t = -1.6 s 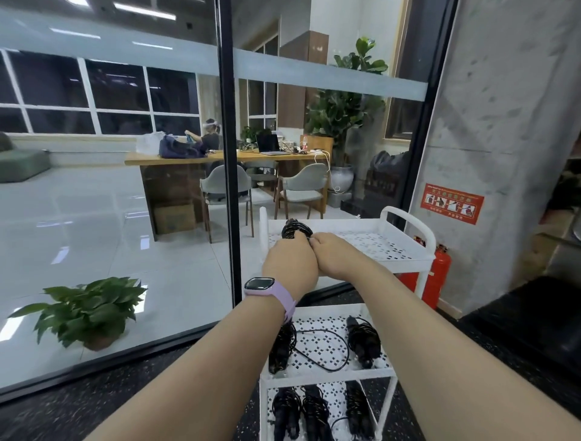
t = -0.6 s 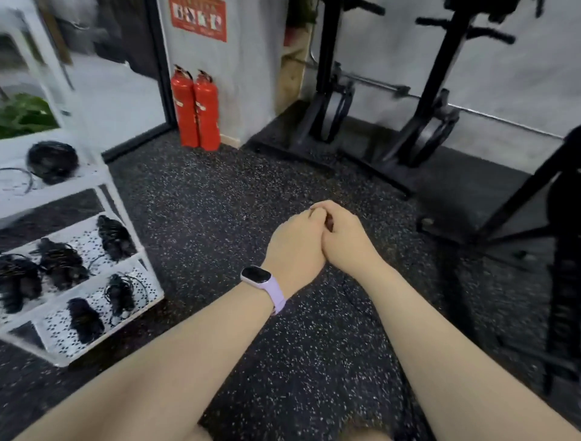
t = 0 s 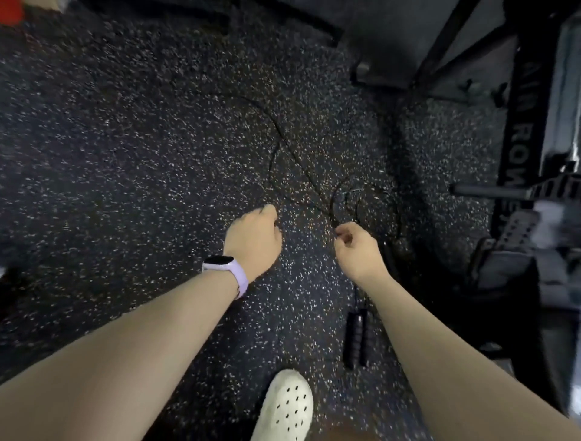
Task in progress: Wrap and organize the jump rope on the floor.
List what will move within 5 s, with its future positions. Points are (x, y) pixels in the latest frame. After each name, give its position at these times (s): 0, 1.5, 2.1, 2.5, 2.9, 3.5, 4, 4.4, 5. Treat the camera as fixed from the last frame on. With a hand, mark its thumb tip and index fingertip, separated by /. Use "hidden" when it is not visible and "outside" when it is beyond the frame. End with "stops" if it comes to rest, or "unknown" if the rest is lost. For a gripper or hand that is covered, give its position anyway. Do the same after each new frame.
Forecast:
black jump rope with foam handles: (356, 338) (324, 281) hidden hidden hidden hidden hidden hidden outside
left hand: (274, 222)/(272, 218) (310, 248)/(321, 235) outside/(174, 51) unknown
right hand: (341, 239)/(337, 230) (312, 292)/(317, 278) (181, 155)/(194, 112) unknown

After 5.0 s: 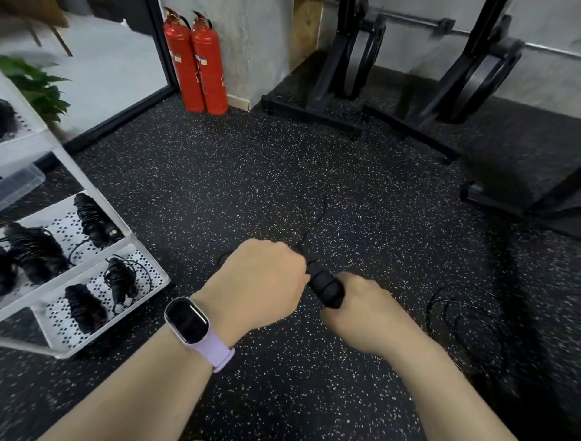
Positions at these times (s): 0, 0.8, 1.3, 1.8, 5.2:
black jump rope with foam handles: (327, 286) (367, 265) (387, 249) (397, 260) (364, 292)
left hand: (310, 266)/(288, 277) (326, 232)/(320, 278) (334, 247)/(307, 270) (300, 254)/(305, 250) (336, 283)/(322, 295)
right hand: (328, 307)/(328, 297) (359, 317)/(355, 308) (373, 279)/(380, 277) (410, 298)/(363, 279) (374, 359)/(335, 339)

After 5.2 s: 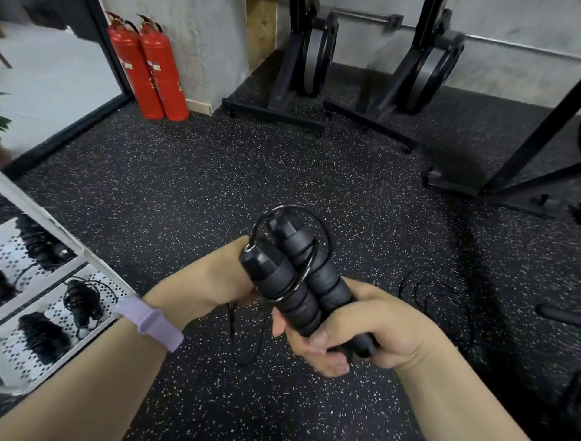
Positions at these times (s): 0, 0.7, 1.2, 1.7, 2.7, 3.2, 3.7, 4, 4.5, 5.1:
black jump rope with foam handles: (304, 282) (326, 262) (306, 277) (332, 254) (291, 351) (367, 227) (332, 265) (306, 333) (339, 258) (346, 316)
left hand: (280, 277)/(268, 291) (283, 272)/(281, 303) (275, 193)/(318, 211) (279, 202)/(315, 272) (322, 275)/(277, 305) (316, 243)/(297, 289) (317, 280)/(299, 287) (324, 316)/(276, 292) (302, 252)/(284, 281) (290, 236)/(292, 247)
right hand: (312, 346)/(273, 332) (317, 303)/(295, 283) (309, 320)/(278, 304) (332, 295)/(292, 289) (319, 374)/(315, 364) (351, 270)/(343, 257) (336, 302)/(339, 285) (331, 354)/(312, 331) (343, 303)/(325, 278) (369, 351)/(351, 330)

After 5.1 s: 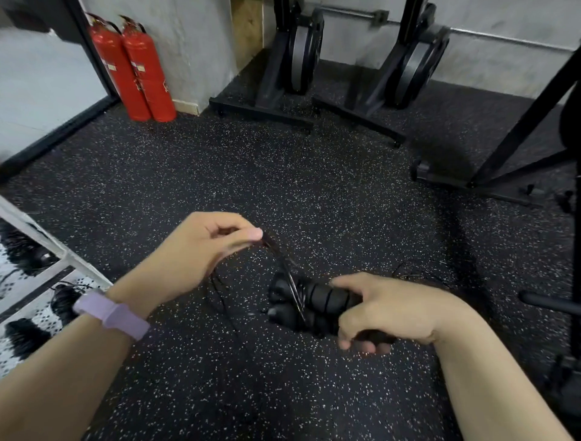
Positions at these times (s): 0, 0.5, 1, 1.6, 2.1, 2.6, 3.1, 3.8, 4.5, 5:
black jump rope with foam handles: (320, 307) (334, 261) (333, 297) (334, 279) (338, 240) (290, 236) (313, 248) (284, 240) (277, 275) (291, 296)
left hand: (261, 230)/(265, 241) (254, 305)/(256, 266) (219, 225)/(238, 222) (312, 308)/(297, 214) (259, 193)/(283, 221) (266, 245)/(257, 264) (249, 252)/(239, 277) (272, 269)/(261, 282) (266, 279)/(252, 298) (280, 293)/(262, 309)
right hand: (343, 341)/(327, 321) (348, 290)/(311, 272) (345, 325)/(330, 315) (342, 305)/(334, 292) (341, 278)/(295, 254) (286, 268)/(292, 255) (307, 279)/(296, 262) (288, 273)/(287, 258) (272, 266)/(274, 283) (269, 320)/(282, 304)

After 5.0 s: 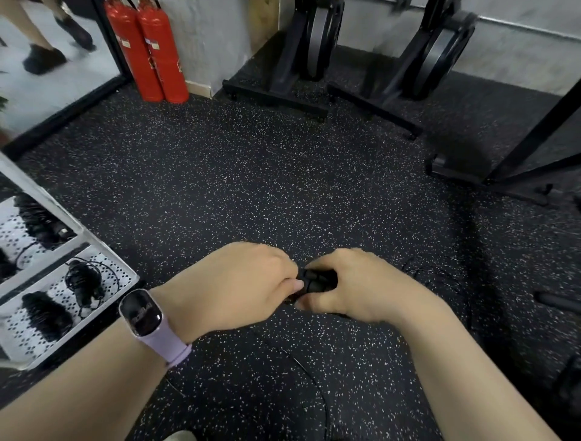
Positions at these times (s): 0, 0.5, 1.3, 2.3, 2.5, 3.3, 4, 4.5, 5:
black jump rope with foam handles: (314, 282) (296, 302) (371, 206) (291, 297) (285, 288) (371, 223) (314, 224) (387, 190) (268, 320)
left hand: (303, 278)/(284, 293) (320, 260)/(292, 290) (304, 205)/(270, 243) (301, 257)/(274, 259) (326, 257)/(282, 275) (300, 217)/(279, 231) (281, 218)/(271, 242) (292, 214)/(254, 239) (289, 208)/(256, 221)
right hand: (291, 304)/(302, 290) (304, 325)/(291, 319) (364, 233)/(337, 221) (296, 338)/(305, 299) (299, 341)/(294, 303) (375, 250)/(382, 248) (319, 269)/(304, 253) (379, 213)/(395, 214) (293, 348)/(298, 334)

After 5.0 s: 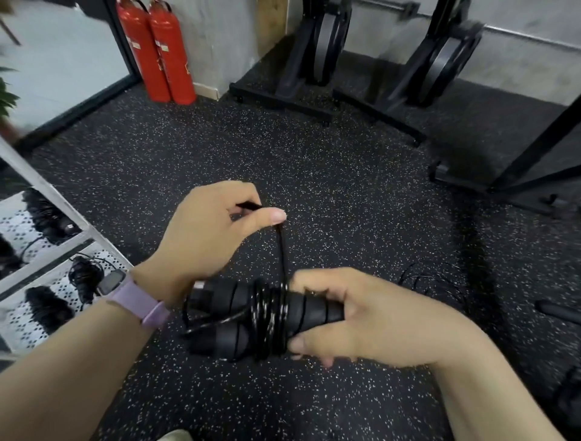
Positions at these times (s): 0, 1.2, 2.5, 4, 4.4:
black jump rope with foam handles: (268, 318) (289, 296) (313, 287) (296, 310) (317, 246)
left hand: (291, 209)/(259, 221) (284, 199)/(260, 223) (298, 204)/(268, 226) (318, 215)/(270, 258) (294, 255)/(292, 231)
right hand: (291, 346)/(297, 333) (304, 283)/(316, 293) (325, 248)/(338, 271) (321, 254)/(349, 281) (345, 220)/(337, 240)

